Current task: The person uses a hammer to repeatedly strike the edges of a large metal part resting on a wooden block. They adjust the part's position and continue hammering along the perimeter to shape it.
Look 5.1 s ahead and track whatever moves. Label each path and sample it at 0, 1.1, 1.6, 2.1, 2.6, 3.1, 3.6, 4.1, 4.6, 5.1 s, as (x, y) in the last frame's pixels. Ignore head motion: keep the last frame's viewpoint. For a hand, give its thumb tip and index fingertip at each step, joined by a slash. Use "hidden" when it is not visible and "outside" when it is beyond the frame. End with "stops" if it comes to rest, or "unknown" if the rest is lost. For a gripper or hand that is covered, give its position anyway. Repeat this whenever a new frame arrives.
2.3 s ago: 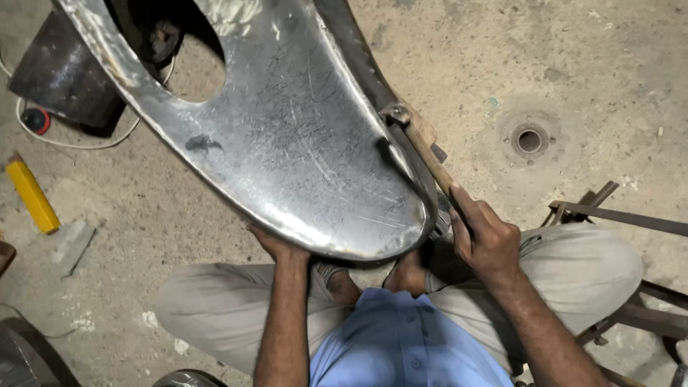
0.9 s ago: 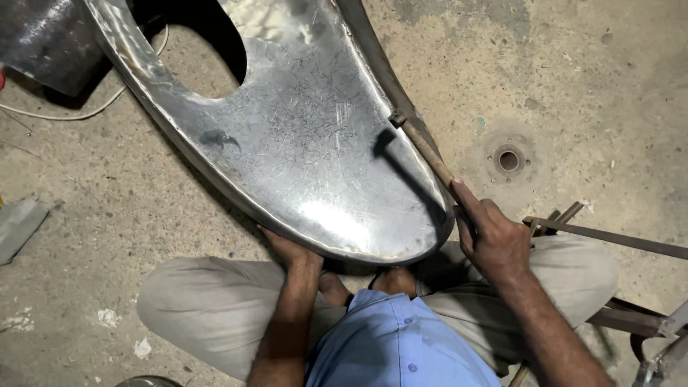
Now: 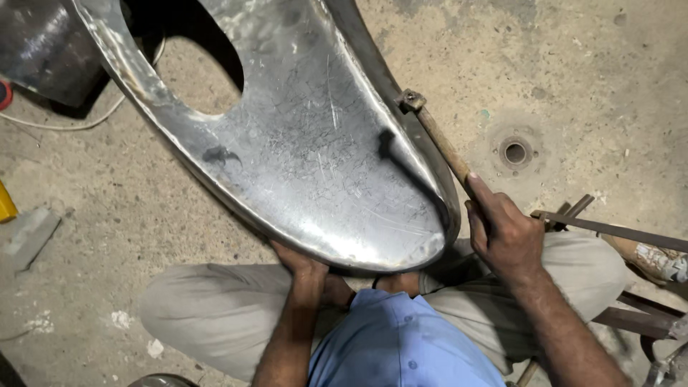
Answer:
wooden-handled hammer: (451, 158) (441, 164) (431, 158) (434, 153) (445, 138) (433, 142) (428, 148) (422, 157) (438, 141) (412, 142)
large curved metal shell with oval hole: (277, 97) (283, 111) (274, 102) (283, 101) (285, 100) (285, 110) (275, 100) (283, 105) (281, 95) (271, 95)
right hand: (465, 205)/(464, 174) (462, 215)/(456, 179) (456, 205)/(454, 169) (460, 195)/(461, 167) (459, 188)/(460, 158) (448, 186)/(448, 157) (456, 200)/(451, 163) (455, 199)/(445, 168) (457, 194)/(451, 157) (446, 191)/(431, 151)

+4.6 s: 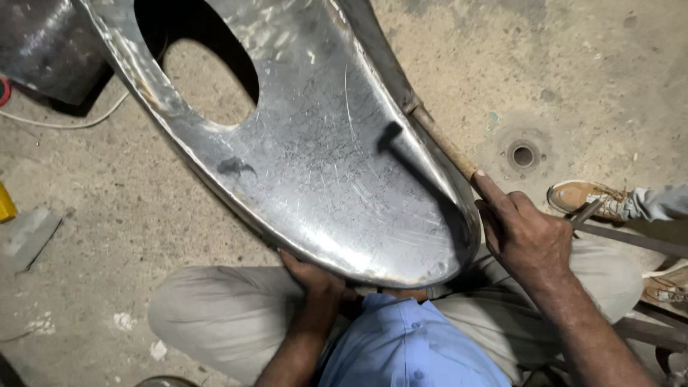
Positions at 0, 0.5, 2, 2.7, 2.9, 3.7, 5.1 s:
wooden-handled hammer: (457, 157) (428, 156) (427, 138) (436, 142) (436, 133) (427, 143) (449, 166)
large curved metal shell with oval hole: (294, 105) (283, 105) (292, 90) (290, 105) (288, 93) (297, 104) (276, 94)
left hand: (281, 252)/(300, 225) (276, 242)/(304, 223) (226, 211)/(250, 197) (229, 217)/(254, 197) (231, 215)/(255, 197) (232, 213)/(254, 195) (219, 206)/(247, 189)
right hand: (476, 211)/(470, 174) (464, 206)/(448, 165) (457, 191)/(448, 147) (462, 188)/(458, 153) (466, 187)/(463, 150) (459, 193)/(448, 152) (470, 213)/(471, 180)

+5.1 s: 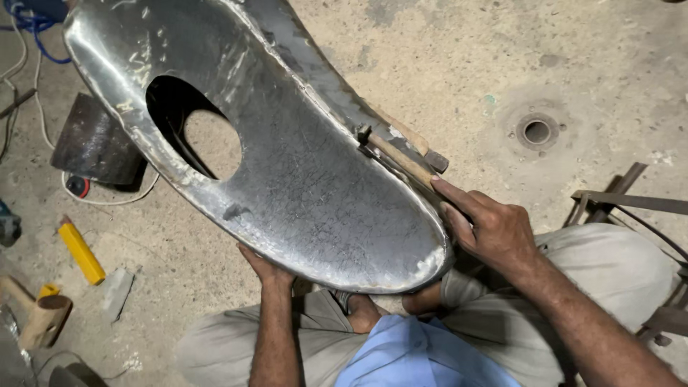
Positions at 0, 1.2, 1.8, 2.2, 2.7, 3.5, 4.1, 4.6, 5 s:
wooden-handled hammer: (413, 169) (443, 172) (444, 172) (425, 174) (432, 183) (404, 176) (424, 246) (418, 178) (426, 158)
left hand: (234, 241)/(261, 221) (348, 195)/(356, 160) (371, 180)/(328, 135) (381, 202)/(344, 149) (269, 161)/(246, 157) (268, 165)/(248, 186) (245, 155)/(243, 185) (256, 145)/(253, 174) (261, 143)/(258, 170)
right hand: (444, 210)/(437, 178) (433, 228)/(456, 181) (434, 227)/(457, 182) (445, 215)/(451, 179) (442, 225)/(456, 191) (432, 216)/(434, 187) (461, 272)/(460, 247) (453, 216)/(467, 218) (452, 189)/(457, 192)

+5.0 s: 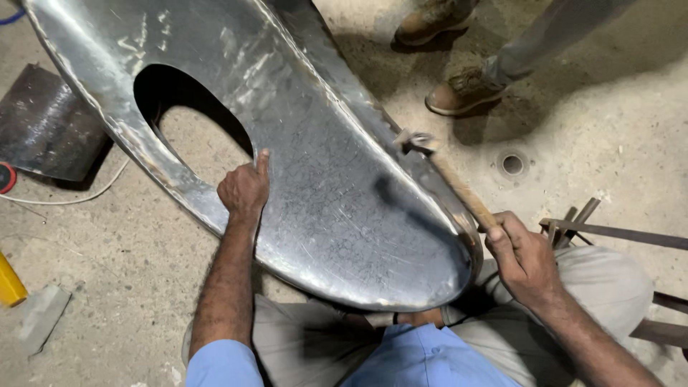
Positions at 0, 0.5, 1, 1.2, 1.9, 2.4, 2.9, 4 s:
wooden-handled hammer: (460, 189) (447, 194) (474, 202) (471, 198) (486, 213) (476, 208) (462, 205) (470, 229)
large curved metal shell with oval hole: (285, 140) (285, 133) (283, 126) (291, 141) (282, 125) (279, 136) stops
left hand: (267, 151)/(259, 179) (265, 148)/(256, 182) (262, 149)/(252, 185) (263, 149)/(253, 184) (258, 149)/(246, 184) (253, 149)/(245, 185) (250, 147)/(244, 182) (251, 149)/(239, 183)
right hand: (491, 226)/(488, 226) (487, 231)/(497, 235) (498, 230)/(512, 234) (505, 234)/(518, 240) (504, 243)/(512, 243) (509, 245)/(516, 246) (505, 246)/(509, 249) (502, 264)/(511, 274)

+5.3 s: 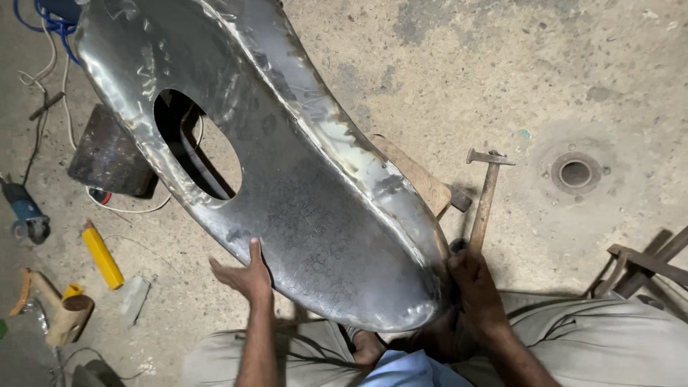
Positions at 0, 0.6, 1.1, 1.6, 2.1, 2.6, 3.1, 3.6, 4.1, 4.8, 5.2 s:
wooden-handled hammer: (484, 210) (476, 221) (470, 238) (450, 236) (446, 257) (465, 228) (449, 232) (447, 251) (483, 256) (475, 248) (454, 236)
large curved metal shell with oval hole: (269, 151) (274, 158) (276, 149) (284, 150) (276, 155) (277, 147) (273, 154) (271, 152) (266, 144) (266, 147) (273, 141)
left hand: (256, 240)/(218, 259) (263, 277)/(287, 261) (276, 288)/(301, 255) (287, 288)/(311, 258) (282, 290)/(305, 255) (276, 283)/(297, 250) (274, 283)/(297, 250) (267, 285)/(291, 250) (267, 280)/(291, 246) (272, 280)/(292, 251) (273, 283)/(295, 250)
right hand: (454, 260)/(453, 263) (453, 261)/(457, 260) (474, 275)/(487, 270) (486, 285)/(501, 282) (475, 281)/(492, 275) (491, 275)/(508, 274) (482, 281)/(498, 278) (487, 287)/(494, 286) (497, 288)/(501, 290) (477, 289)/(491, 278) (499, 277)/(506, 283)

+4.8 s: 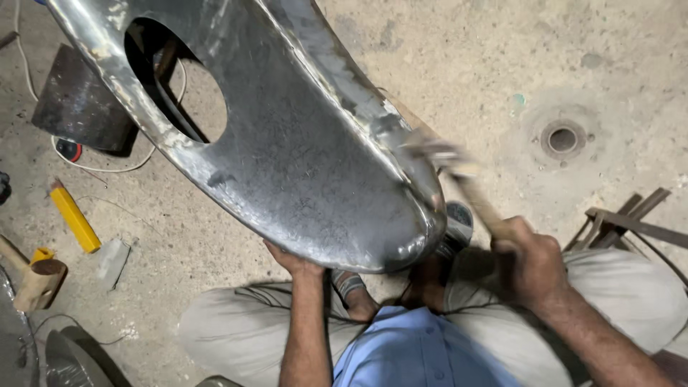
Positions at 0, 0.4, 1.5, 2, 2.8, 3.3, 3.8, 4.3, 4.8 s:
wooden-handled hammer: (478, 204) (456, 195) (469, 209) (434, 174) (458, 166) (476, 170) (429, 190) (521, 184) (451, 169)
large curved metal shell with oval hole: (264, 99) (273, 93) (276, 94) (275, 101) (267, 105) (278, 106) (272, 110) (275, 98) (273, 97)
left hand: (265, 238)/(285, 211) (265, 241)/(288, 212) (274, 242)/(296, 216) (271, 242)/(292, 212) (271, 247)/(296, 221) (281, 248)/(300, 221) (283, 241)/(306, 216) (280, 233)/(303, 205) (275, 237)/(294, 209)
right hand: (479, 242)/(491, 234) (498, 233)/(503, 242) (481, 231)/(503, 222) (459, 218)/(484, 209) (448, 203)/(447, 198) (454, 210)/(448, 208) (451, 228)/(459, 224) (515, 216)/(493, 222) (495, 209)/(493, 222)

